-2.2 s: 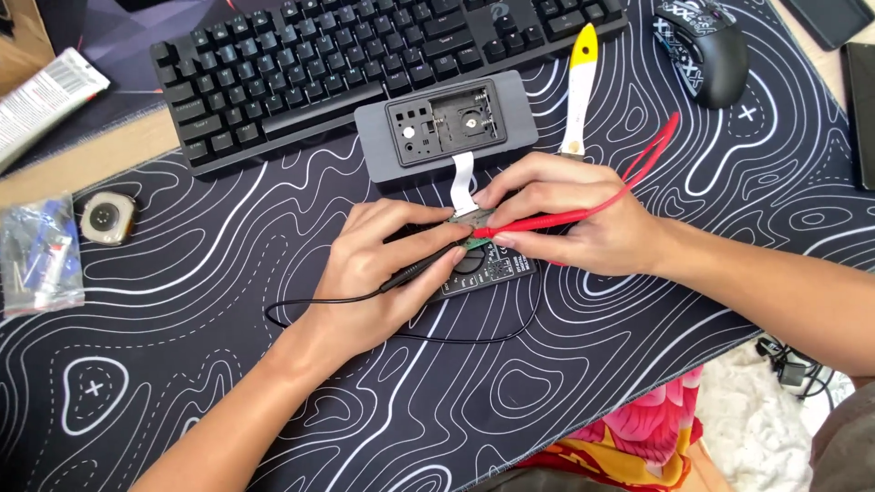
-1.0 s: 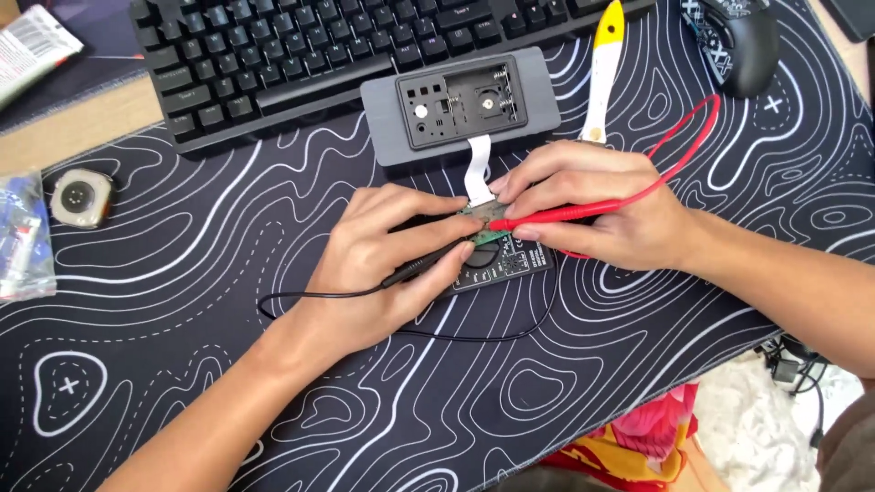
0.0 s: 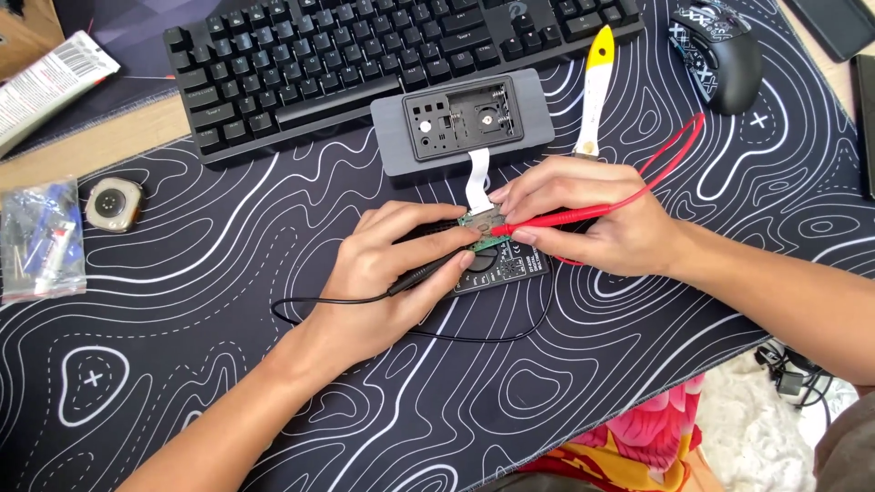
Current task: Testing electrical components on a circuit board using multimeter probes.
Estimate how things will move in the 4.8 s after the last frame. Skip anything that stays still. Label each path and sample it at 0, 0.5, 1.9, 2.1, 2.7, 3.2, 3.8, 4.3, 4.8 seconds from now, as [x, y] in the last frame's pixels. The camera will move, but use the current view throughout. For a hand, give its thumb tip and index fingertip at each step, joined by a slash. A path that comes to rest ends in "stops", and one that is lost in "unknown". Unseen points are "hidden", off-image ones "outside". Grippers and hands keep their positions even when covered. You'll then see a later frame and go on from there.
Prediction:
red multimeter probe: [555, 220] [556, 215] [562, 209] [561, 210] [702, 23] [701, 13] [552, 234] [559, 210] [553, 212]
right hand: [517, 239]/[507, 221] [516, 235]/[507, 218] [519, 229]/[516, 215] [519, 229]/[516, 212] [664, 16]/[683, 23] [668, 9]/[689, 18] [517, 248]/[511, 226] [520, 219]/[518, 209] [516, 220]/[516, 216]

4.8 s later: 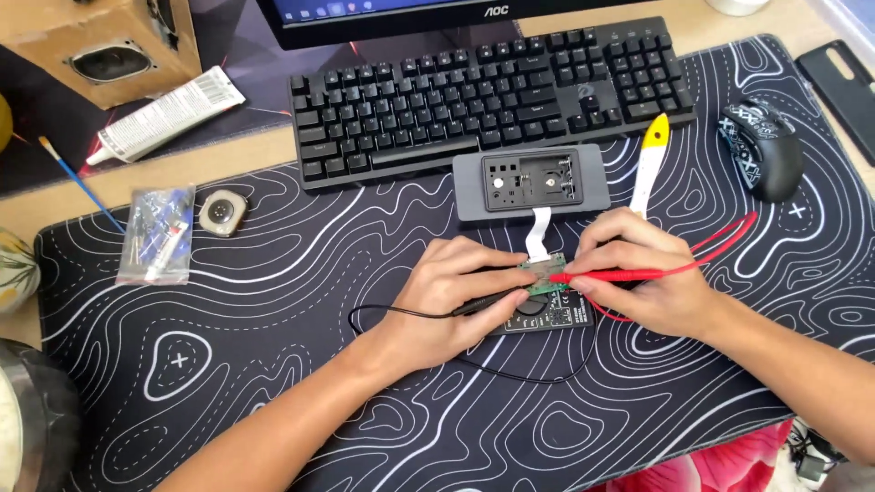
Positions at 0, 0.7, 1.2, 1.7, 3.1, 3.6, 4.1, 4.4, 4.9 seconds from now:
right hand: [573, 278]/[572, 274] [577, 281]/[571, 267] [577, 282]/[574, 270] [577, 285]/[574, 273] [571, 295]/[565, 277] stops

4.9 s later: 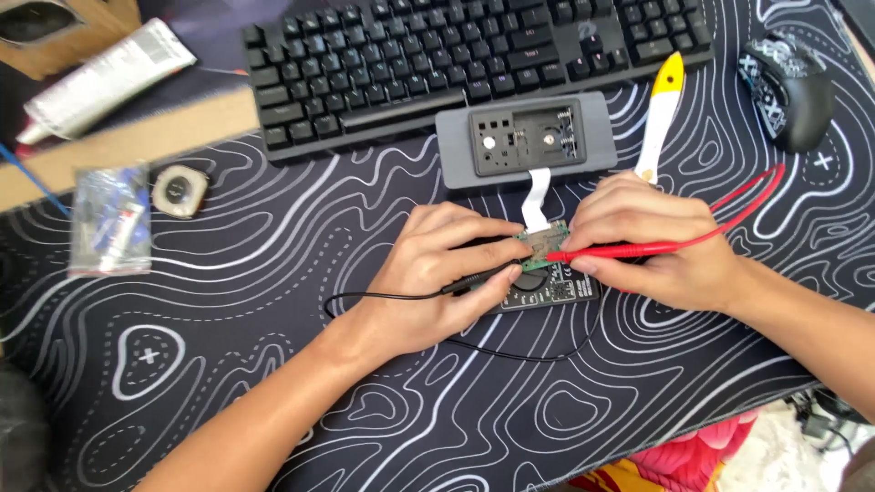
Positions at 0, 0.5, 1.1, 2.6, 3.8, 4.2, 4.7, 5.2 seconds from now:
black multimeter probe: [477, 279] [477, 274] [486, 274] [486, 267] [488, 269] [489, 270] [485, 269] [492, 266]

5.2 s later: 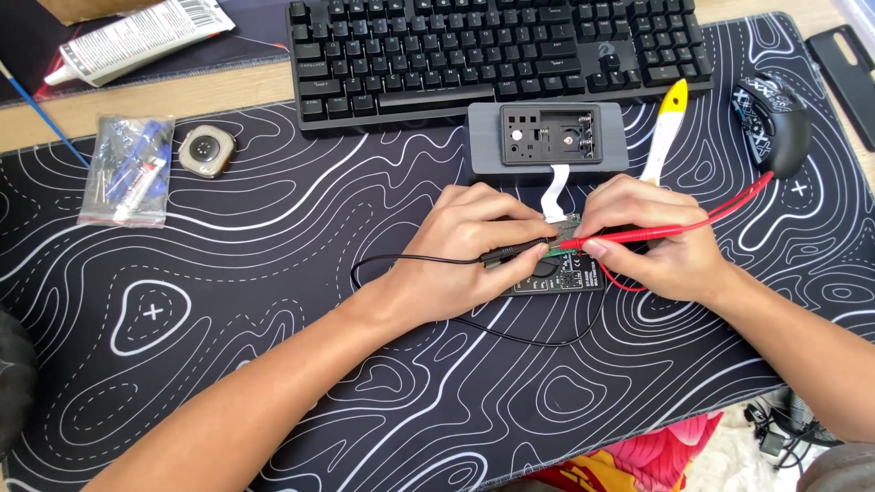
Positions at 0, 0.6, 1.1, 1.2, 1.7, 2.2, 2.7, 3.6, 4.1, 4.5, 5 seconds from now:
black multimeter probe: [513, 250] [507, 249] [504, 249] [502, 249] [504, 250] [500, 249] [502, 251] [497, 243] stops
left hand: [544, 252]/[556, 235] [542, 250]/[555, 237] [540, 251]/[556, 238] [540, 251]/[554, 239] [541, 252]/[552, 240] [538, 253]/[548, 240] [536, 252]/[548, 240] [534, 246]/[546, 235] [528, 244]/[547, 226] [529, 245]/[549, 228] [530, 251]/[551, 235]
right hand: [584, 247]/[578, 235] [589, 235]/[584, 226] [589, 237]/[584, 227] [589, 238]/[584, 228] [589, 237]/[584, 229] [590, 241]/[584, 229] [592, 235]/[587, 226] stops

